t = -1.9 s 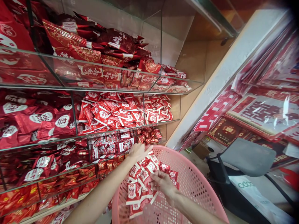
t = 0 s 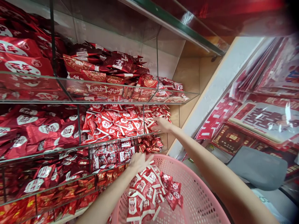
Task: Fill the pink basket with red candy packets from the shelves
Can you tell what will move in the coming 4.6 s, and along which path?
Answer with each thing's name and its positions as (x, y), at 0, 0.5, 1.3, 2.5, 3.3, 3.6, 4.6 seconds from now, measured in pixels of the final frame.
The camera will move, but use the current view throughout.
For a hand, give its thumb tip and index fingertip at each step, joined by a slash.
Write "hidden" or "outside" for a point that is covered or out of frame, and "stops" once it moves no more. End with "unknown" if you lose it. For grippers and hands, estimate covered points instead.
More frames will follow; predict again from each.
pink plastic basket: (170, 199) (170, 200) (171, 206) (172, 209) stops
handful of red and white candy packets: (151, 125) (151, 125) (150, 126) (170, 221) outside outside (142, 211)
right hand: (152, 128)/(155, 126) (150, 124)/(152, 127) (148, 127)/(147, 127) (172, 220)/(177, 221) outside outside (148, 208)/(152, 210)

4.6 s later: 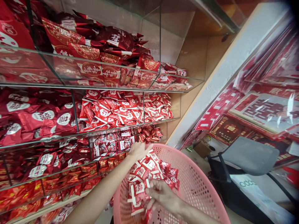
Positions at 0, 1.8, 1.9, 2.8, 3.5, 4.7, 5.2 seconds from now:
pink plastic basket: (171, 192) (171, 193) (170, 193) (170, 192) (170, 192) (168, 188) (169, 183)
handful of red and white candy packets: (141, 193) (145, 200) (144, 200) (144, 197) (146, 196) hidden hidden
right hand: (147, 190)/(151, 192) (147, 198)/(153, 200) (147, 197)/(153, 200) (147, 191)/(151, 202) (149, 190)/(153, 193) (149, 188)/(155, 195) (152, 105)/(152, 104)

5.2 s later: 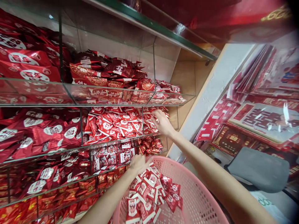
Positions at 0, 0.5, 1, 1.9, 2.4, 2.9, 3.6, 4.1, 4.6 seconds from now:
pink plastic basket: (171, 200) (167, 189) (168, 189) (168, 189) (168, 189) (169, 190) (170, 194) (170, 199) (171, 204)
handful of red and white candy packets: hidden hidden hidden hidden hidden (151, 125) (150, 123) (155, 123) (149, 150)
right hand: (151, 118)/(151, 116) (141, 112)/(142, 109) (144, 122)/(142, 120) (154, 112)/(157, 107) (156, 123)/(153, 115) (157, 122)/(155, 114) (144, 131)/(147, 121) (156, 123)/(155, 122) unknown

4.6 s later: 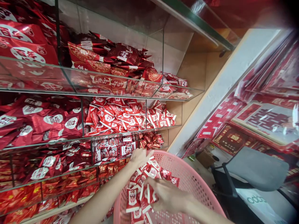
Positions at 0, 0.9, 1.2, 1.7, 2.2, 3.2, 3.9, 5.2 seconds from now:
handful of red and white candy packets: (150, 144) (136, 196) (136, 196) hidden hidden hidden hidden hidden

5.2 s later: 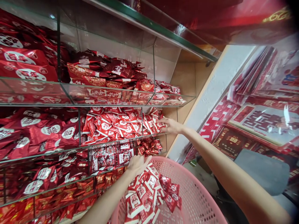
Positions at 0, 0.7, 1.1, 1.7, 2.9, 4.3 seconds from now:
handful of red and white candy packets: (161, 124) (161, 123) (169, 131) (149, 187) hidden hidden
right hand: (161, 129)/(156, 123) (160, 131)/(160, 127) (167, 134)/(164, 127) (147, 183)/(150, 180) (157, 173)/(157, 178) (153, 173)/(154, 177)

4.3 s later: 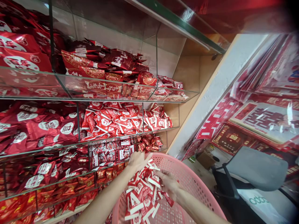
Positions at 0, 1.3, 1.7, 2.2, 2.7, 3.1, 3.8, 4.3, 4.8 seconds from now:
handful of red and white candy packets: hidden (162, 122) (161, 121) (157, 120) (154, 121) (155, 120) (165, 162) (162, 182) (170, 182)
right hand: (154, 170)/(155, 173) (162, 143)/(165, 146) (161, 125)/(159, 118) (158, 124)/(155, 119) (156, 126)/(149, 116) (155, 128)/(154, 120) (168, 165)/(164, 157) (164, 179)/(161, 175) (173, 179)/(170, 177)

